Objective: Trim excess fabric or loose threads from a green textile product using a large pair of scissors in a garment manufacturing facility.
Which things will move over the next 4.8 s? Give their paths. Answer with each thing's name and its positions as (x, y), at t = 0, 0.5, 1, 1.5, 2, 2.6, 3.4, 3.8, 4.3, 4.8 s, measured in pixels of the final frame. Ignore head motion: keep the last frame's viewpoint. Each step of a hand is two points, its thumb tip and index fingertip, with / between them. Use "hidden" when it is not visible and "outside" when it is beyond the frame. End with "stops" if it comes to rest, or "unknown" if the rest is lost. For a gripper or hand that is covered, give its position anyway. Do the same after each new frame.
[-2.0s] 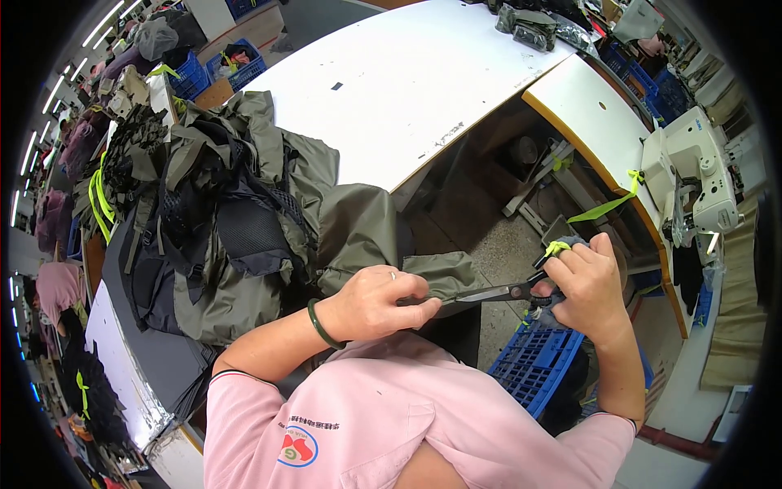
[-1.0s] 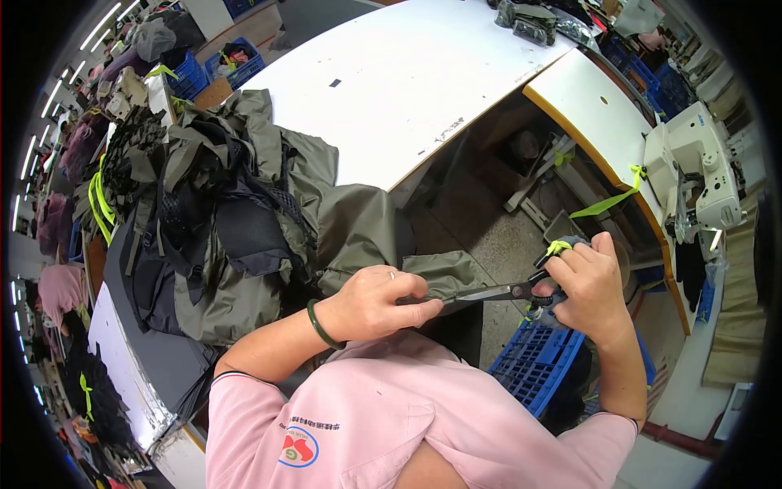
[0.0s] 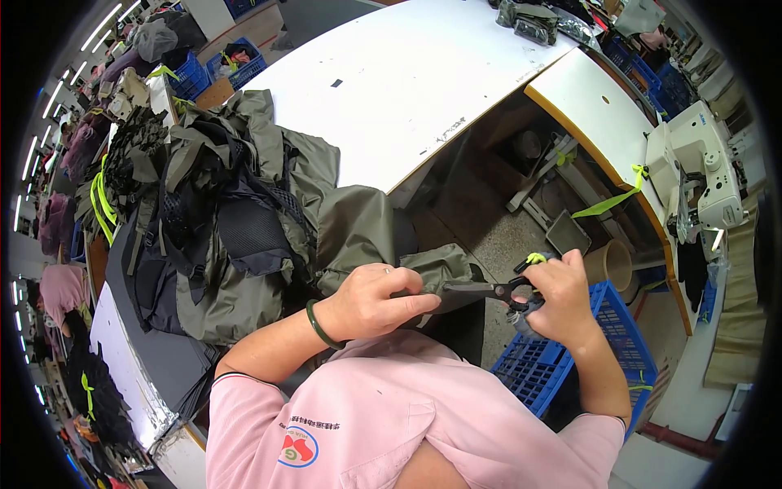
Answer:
large scissors with wrapped handles: (500, 291) (514, 297) (516, 295) (515, 294) (515, 294) (513, 295) (505, 299) (507, 297) (543, 279) (517, 226)
olive green backpack: (382, 249) (385, 252) (385, 252) (386, 251) (386, 252) (385, 252) (378, 252) (379, 250) (396, 245) (413, 299)
left hand: (416, 306)/(434, 301) (419, 313)/(437, 308) (419, 313)/(436, 307) (418, 311)/(436, 306) (419, 312)/(437, 307) (418, 311)/(438, 308) (421, 301)/(441, 293) (420, 299)/(442, 291) (438, 299)/(446, 291) (414, 298)/(409, 288)
right hand: (519, 298)/(529, 284) (543, 290)/(554, 287) (547, 285)/(559, 286) (548, 283)/(559, 285) (548, 283)/(558, 283) (546, 285)/(557, 287) (517, 305)/(536, 294) (529, 297)/(543, 299) (500, 300)/(526, 279) (481, 274)/(495, 261)

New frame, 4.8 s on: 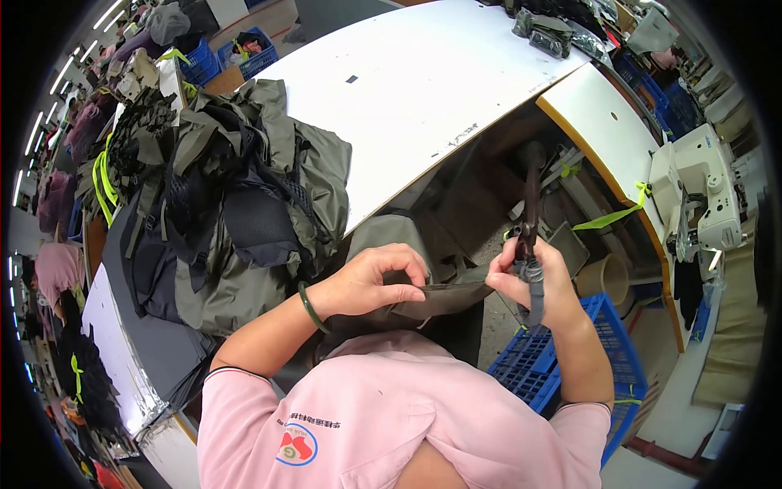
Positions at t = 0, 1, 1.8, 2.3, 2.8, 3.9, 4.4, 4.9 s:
large scissors with wrapped handles: (528, 235) (509, 307) (499, 296) (514, 288) (537, 259) (513, 298) (509, 308) (512, 308)
olive green backpack: (422, 300) (416, 268) (434, 315) (457, 308) (444, 282) (457, 316) (461, 277) (461, 280)
left hand: (422, 299)/(417, 289) (423, 316)/(428, 312) (448, 312)/(446, 299) (451, 309)/(450, 300) (427, 289)/(426, 278) (434, 319)/(448, 308) stops
right hand: (490, 279)/(505, 267) (513, 322)/(532, 300) (532, 301)/(538, 284) (534, 302)/(543, 281) (511, 298)/(525, 282) (524, 313)/(538, 293) (547, 320)/(550, 303) (548, 314)/(554, 303)

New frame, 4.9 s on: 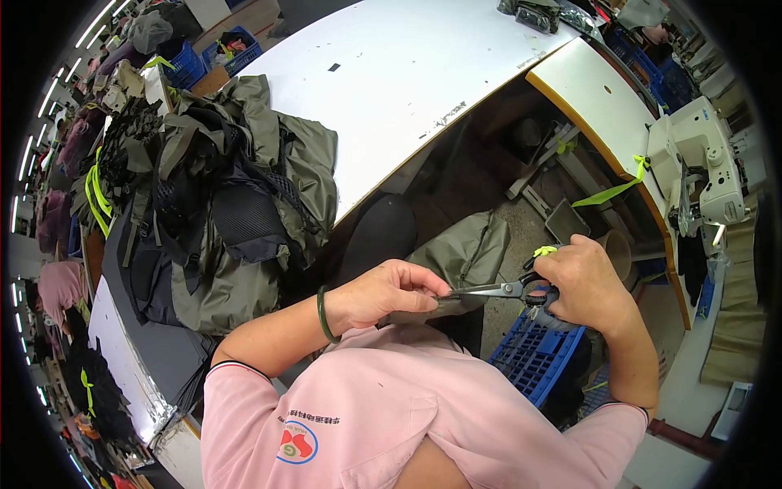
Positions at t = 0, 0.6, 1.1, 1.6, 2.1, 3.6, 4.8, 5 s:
large scissors with wrapped handles: (510, 290) (514, 216) (510, 256) (503, 257) (504, 257) (500, 262) (498, 266) (501, 278)
olive green backpack: (455, 263) (445, 248) (450, 259) (452, 258) (453, 259) (452, 262) (447, 256) (444, 260)
left hand: (433, 307)/(446, 296) (425, 280)/(428, 264) (423, 274)/(430, 254) (429, 277)/(434, 256) (431, 281)/(436, 259) (438, 305)/(438, 292) (420, 298)/(409, 301) (410, 303)/(401, 305)
right hand: (548, 294)/(554, 282) (482, 271)/(494, 256) (544, 254)/(550, 242) (541, 250)/(548, 248) (544, 246)/(552, 250) (476, 290)/(486, 268) (472, 295)/(484, 273) (474, 311)/(485, 277)

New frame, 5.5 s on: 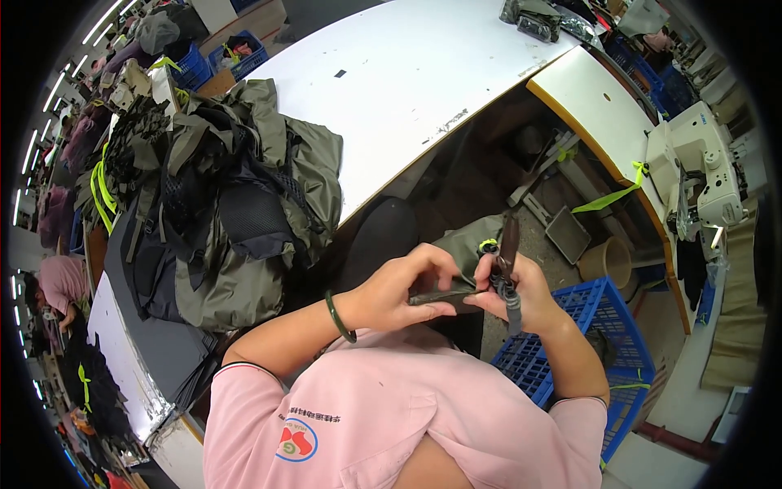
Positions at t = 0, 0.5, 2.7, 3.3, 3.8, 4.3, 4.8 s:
large scissors with wrapped handles: (506, 267) (515, 275) hidden (513, 235) (579, 187) (555, 193) (581, 94)
olive green backpack: (458, 269) (462, 275) hidden hidden hidden (620, 404) (620, 404)
olive green backpack: (241, 213) (241, 213) (241, 213) (236, 218) (219, 174) (339, 211) (415, 168)
left hand: (449, 305)/(442, 287) (442, 299)/(455, 285) (350, 288)/(346, 246) (172, 194)/(173, 183) (75, 108)/(88, 60) (287, 98)/(316, 89) (298, 79)/(293, 65)
right hand: (468, 307)/(482, 281) (542, 279)/(549, 258) (690, 320)/(690, 318) (493, 241)/(501, 225) (537, 200)/(537, 183) (507, 213)/(516, 192) (524, 96)/(536, 93)

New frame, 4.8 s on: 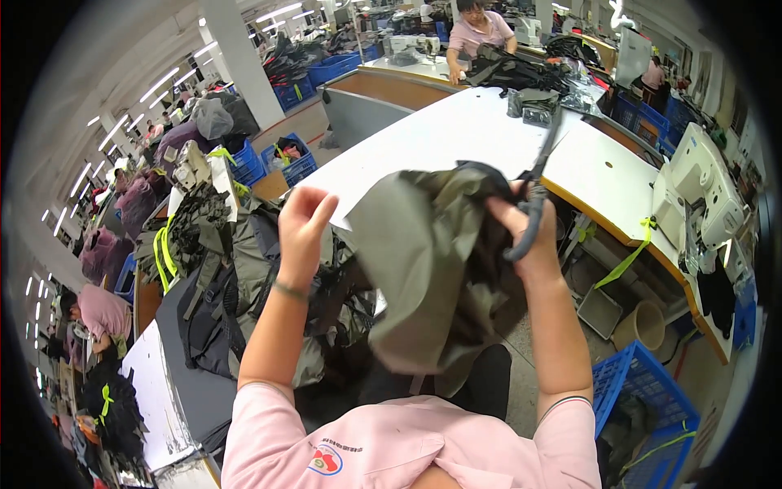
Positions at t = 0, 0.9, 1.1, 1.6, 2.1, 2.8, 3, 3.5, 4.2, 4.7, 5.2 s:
large scissors with wrapped handles: (535, 186) (513, 270) (493, 257) (496, 273) (513, 272) (495, 277) (509, 286) (508, 321) (507, 323) stops
olive green backpack: (434, 269) (390, 278) (394, 304) (409, 332) (418, 356) (427, 366) (430, 366) (431, 365) (430, 368) stops
left hand: (338, 205)/(335, 193) (317, 249)/(336, 242) (330, 270)/(351, 261) (392, 320)/(390, 306) (406, 329)/(409, 334) (427, 360)/(449, 339) stops
right hand: (490, 202)/(502, 196) (482, 307)/(485, 280) (453, 295)/(458, 279) (460, 311)/(461, 293) (482, 297)/(494, 290) (462, 314)/(473, 307) (482, 315)/(495, 304) (530, 309)/(541, 302) (531, 307)/(542, 305) (540, 311)/(544, 303) (538, 313)/(540, 306)

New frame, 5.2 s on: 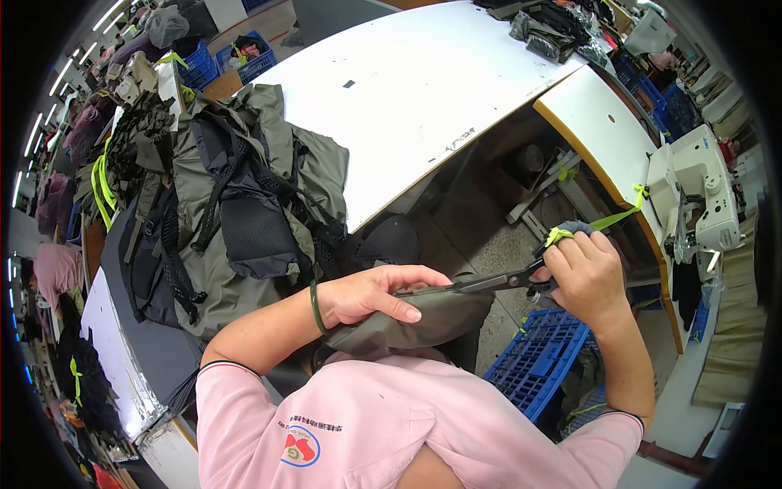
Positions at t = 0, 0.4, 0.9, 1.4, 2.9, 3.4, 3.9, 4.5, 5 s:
large scissors with wrapped handles: (514, 280) (519, 266) (515, 289) (512, 294) (489, 293) (484, 290) (448, 261) (498, 305) (524, 322)
olive green backpack: (418, 322) (420, 322) (421, 327) (419, 330) (420, 324) (439, 317) (432, 321) (441, 295) (453, 306)
left hand: (419, 323)/(451, 287) (420, 327)/(452, 292) (421, 334)/(454, 297) (420, 337)/(452, 304) (437, 326)/(436, 310) (428, 324)/(418, 310) (417, 308)/(409, 285) (416, 300)/(416, 304) (419, 307)/(415, 309)
right hand: (550, 269)/(559, 264) (547, 265)/(562, 259) (551, 297)/(553, 276) (551, 295)/(556, 282) (533, 294)/(533, 280) (523, 294)/(523, 279) (466, 302)/(468, 279) (469, 345)/(483, 331) (505, 343)/(522, 315)

